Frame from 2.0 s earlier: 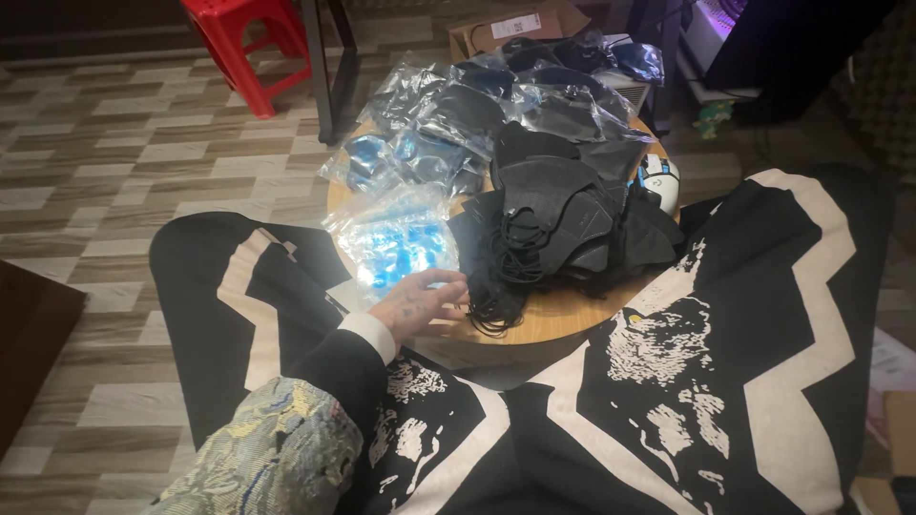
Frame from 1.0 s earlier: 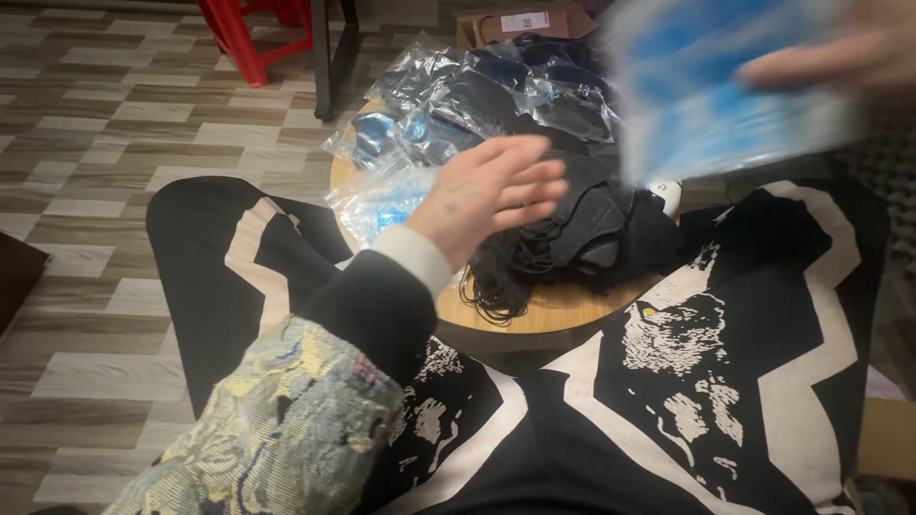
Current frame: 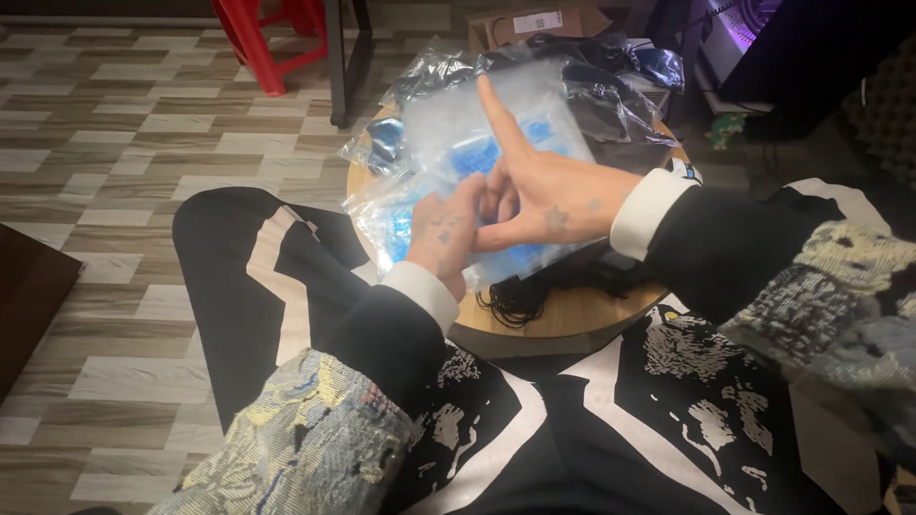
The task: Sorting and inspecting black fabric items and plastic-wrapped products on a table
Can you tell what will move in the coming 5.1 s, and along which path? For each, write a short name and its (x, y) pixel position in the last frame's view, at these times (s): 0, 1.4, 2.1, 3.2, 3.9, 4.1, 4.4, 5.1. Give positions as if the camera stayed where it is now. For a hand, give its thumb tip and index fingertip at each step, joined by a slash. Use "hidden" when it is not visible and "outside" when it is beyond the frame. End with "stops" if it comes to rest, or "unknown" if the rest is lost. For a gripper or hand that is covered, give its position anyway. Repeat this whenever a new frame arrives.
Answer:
stack of clear plastic bags with blue print: (494, 164) (426, 234) (437, 236) (419, 226) stops
black face mask: (588, 199) (588, 199) (588, 199) (590, 203) (532, 262) (524, 263) (498, 249) (504, 250)
left hand: (483, 186)/(478, 204) (413, 213)/(373, 238) (418, 216)/(349, 199) (481, 236)/(484, 222) (547, 232)/(518, 240) (539, 242)/(518, 250) (486, 239)/(464, 247) (499, 237)/(474, 241)
right hand: (467, 248)/(483, 77) (646, 197)/(683, 161) (588, 172)/(619, 134) (636, 194)/(638, 177) (564, 249)/(561, 236) (560, 250)/(555, 237) (594, 226)/(594, 212) (616, 214)/(630, 181)

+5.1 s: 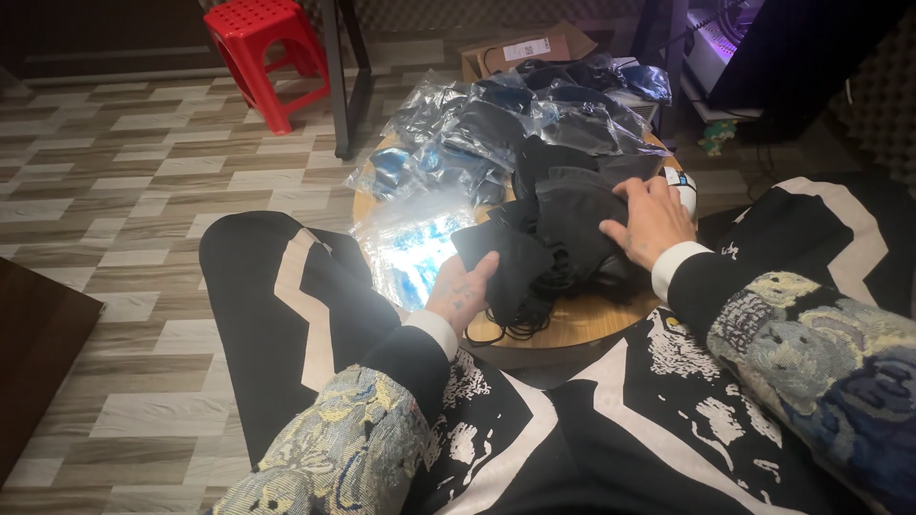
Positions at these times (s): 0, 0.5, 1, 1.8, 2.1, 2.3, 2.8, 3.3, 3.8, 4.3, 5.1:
black face mask: (580, 210) (579, 210) (592, 216) (528, 274) (523, 271) (523, 272) (522, 279) (510, 276) (507, 276) (506, 276) hidden
black face mask: hidden hidden hidden (586, 207) (586, 207) (586, 207) (586, 207) (586, 207) (577, 208) (586, 212) (524, 272)
left hand: (498, 251)/(475, 257) (498, 250)/(475, 258) (489, 242)/(469, 251) (505, 230)/(487, 259) (474, 212)/(500, 212) (480, 214)/(518, 211) (510, 245)/(496, 259) (490, 244)/(473, 259) (492, 245)/(474, 258) (489, 245)/(473, 257) (517, 247)/(518, 258)
right hand: (610, 223)/(621, 191) (605, 224)/(619, 195) (632, 196)/(629, 188) (554, 246)/(555, 242) (554, 247)/(542, 255) (552, 249)/(540, 258) (554, 249)/(549, 249) (608, 217)/(617, 194) (616, 217)/(624, 196) (637, 195)/(633, 189) (553, 254)/(557, 245)

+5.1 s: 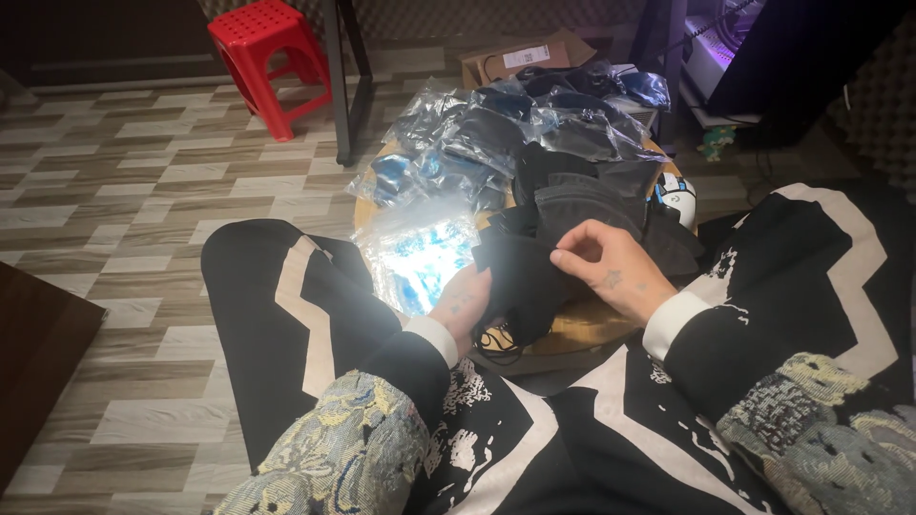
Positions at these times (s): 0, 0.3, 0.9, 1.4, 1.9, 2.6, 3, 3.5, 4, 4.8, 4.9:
black face mask: (587, 206) (587, 206) (587, 206) (587, 206) (587, 206) (587, 206) (582, 218) (526, 267) (526, 275) stops
left hand: (517, 251)/(518, 263) (496, 224)/(501, 259) (471, 218)/(507, 205) (521, 241)/(524, 251) (484, 248)/(470, 260) (489, 248)/(472, 261) (486, 248)/(468, 260) (485, 247)/(472, 261) (498, 241)/(513, 260) (467, 213)/(497, 205) (470, 216)/(502, 209)
right hand: (553, 258)/(557, 250) (556, 261)/(561, 251) (552, 255)/(539, 268) (547, 256)/(541, 267) (597, 224)/(601, 210) (611, 225)/(622, 199) (629, 200)/(629, 193) (563, 243)/(556, 233) (558, 257)/(563, 251) (555, 253)/(544, 264) (553, 255)/(542, 266)

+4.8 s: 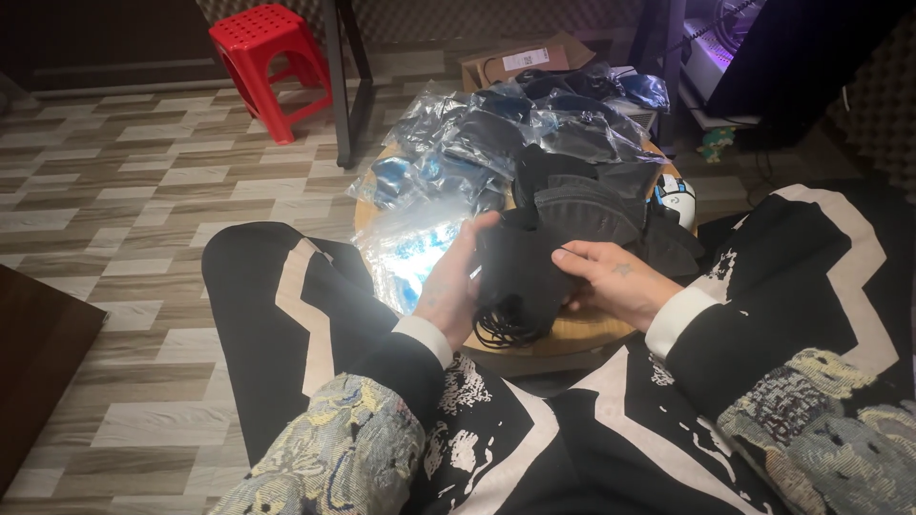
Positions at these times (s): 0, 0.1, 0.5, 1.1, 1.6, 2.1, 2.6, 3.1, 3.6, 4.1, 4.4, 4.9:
black face mask: (520, 276) (518, 277) (524, 283) (506, 277) (506, 275) (501, 275) hidden hidden hidden hidden hidden hidden
black face mask: (588, 213) (588, 213) (588, 213) (588, 213) (588, 213) (588, 215) (507, 274) (521, 279) (522, 278) (517, 276) (523, 276) (507, 267)
left hand: (466, 217)/(496, 208) (469, 220)/(501, 213) (503, 230)/(515, 243) (481, 254)/(464, 270) (486, 250)/(469, 265) (475, 256)/(459, 267) (494, 249)/(486, 258) (512, 244)/(516, 258) (500, 228)/(490, 260) (465, 222)/(511, 217) (520, 236)/(510, 254) (481, 242)/(464, 264)
right hand: (555, 256)/(544, 266) (553, 258)/(541, 269) (546, 259)/(537, 267) (590, 235)/(596, 218) (604, 237)/(618, 203) (630, 194)/(629, 188) (545, 260)/(540, 250) (550, 256)/(555, 252) (550, 252)/(551, 252) (548, 250)/(539, 262) (549, 248)/(543, 256) (583, 225)/(585, 215)

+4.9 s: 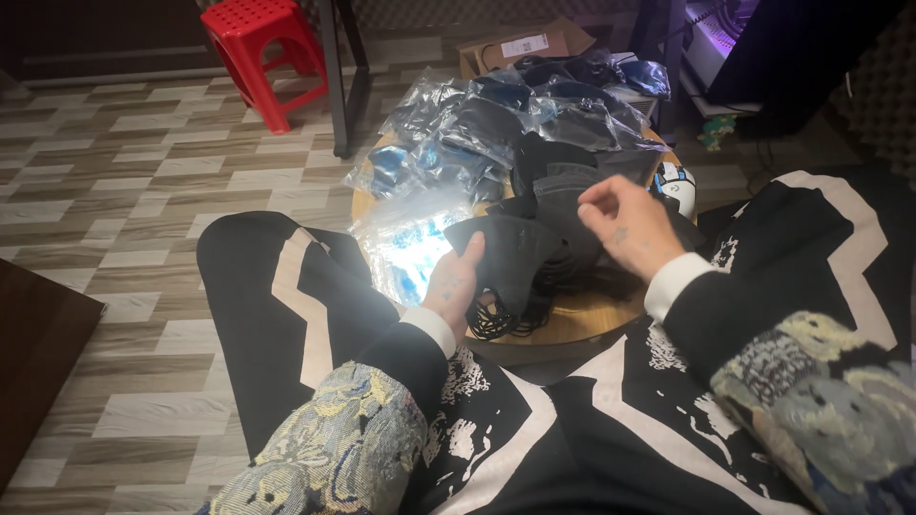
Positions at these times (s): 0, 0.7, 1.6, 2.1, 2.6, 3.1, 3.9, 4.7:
black face mask: (568, 205) (568, 205) (514, 264) (521, 267) (521, 266) (514, 265) (511, 246) (513, 239)
left hand: (479, 232)/(463, 254) (484, 230)/(469, 249) (474, 232)/(460, 249) (506, 235)/(509, 250) (497, 217)/(492, 245) (472, 213)/(506, 215) (479, 243)/(478, 255) (478, 243)/(493, 252)
right hand: (583, 214)/(585, 204) (599, 227)/(616, 187) (551, 243)/(541, 235) (555, 245)/(559, 236) (552, 242)/(548, 244) (548, 236)/(539, 246) (646, 182)/(684, 169) (649, 191)/(674, 172)

